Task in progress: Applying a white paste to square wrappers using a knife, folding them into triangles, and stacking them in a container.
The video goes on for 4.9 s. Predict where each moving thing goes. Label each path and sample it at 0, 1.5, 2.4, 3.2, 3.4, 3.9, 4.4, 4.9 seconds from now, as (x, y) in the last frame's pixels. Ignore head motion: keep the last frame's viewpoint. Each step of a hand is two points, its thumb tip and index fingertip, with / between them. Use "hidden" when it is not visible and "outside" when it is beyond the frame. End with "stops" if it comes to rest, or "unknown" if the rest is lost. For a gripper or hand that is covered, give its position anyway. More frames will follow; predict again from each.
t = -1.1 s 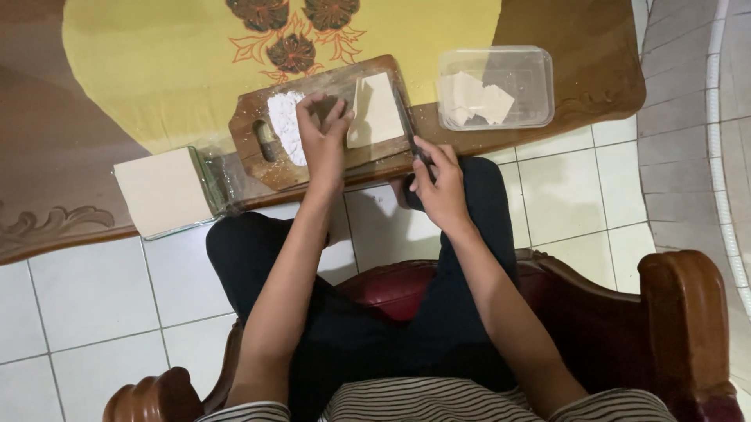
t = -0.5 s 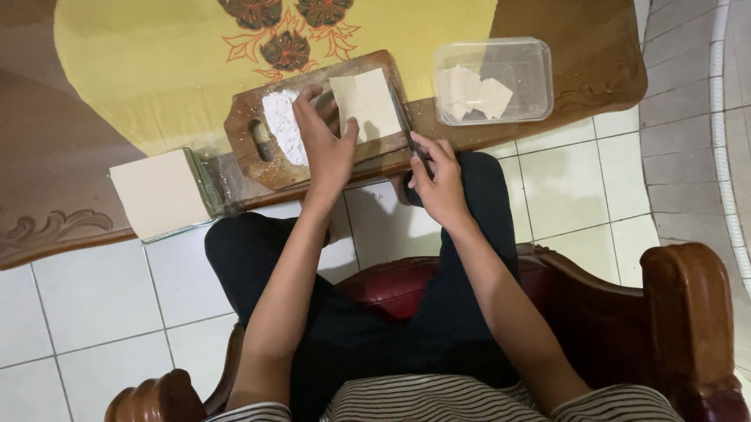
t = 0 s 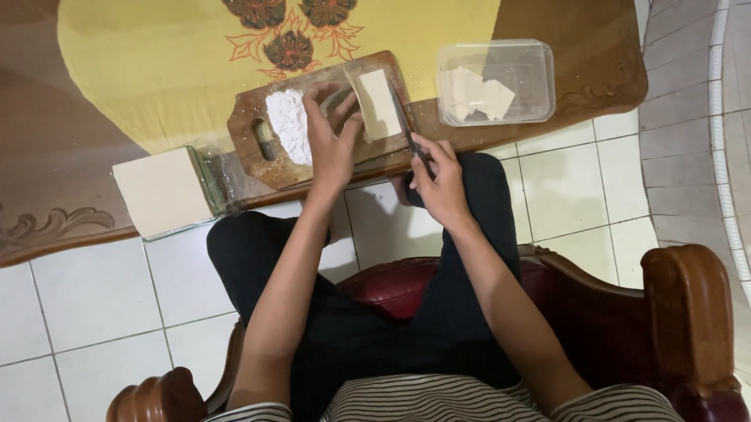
cream dough wrapper sheet: (374, 105) (373, 111) (381, 119) (381, 123) stops
left hand: (360, 113)/(331, 83) (409, 133)/(377, 86) (372, 154)/(394, 104) (383, 141)/(394, 107) (384, 142)/(390, 106) (380, 142)/(377, 112) stops
right hand: (419, 160)/(414, 136) (430, 151)/(425, 130) (433, 148)/(429, 130) (430, 157)/(424, 139) stops

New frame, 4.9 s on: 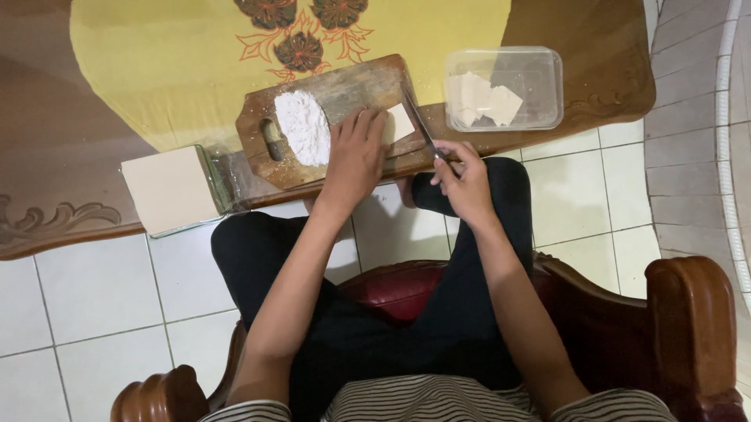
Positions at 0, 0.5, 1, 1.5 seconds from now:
dark kitchen knife: (431, 144) (421, 146) (397, 153) (398, 154)
left hand: (387, 147)/(386, 118) (390, 172)/(377, 131) (394, 188)/(377, 139) (392, 187)/(378, 139)
right hand: (440, 160)/(433, 143) (432, 167)/(425, 137) (412, 182)/(401, 153) (409, 183)/(399, 156)

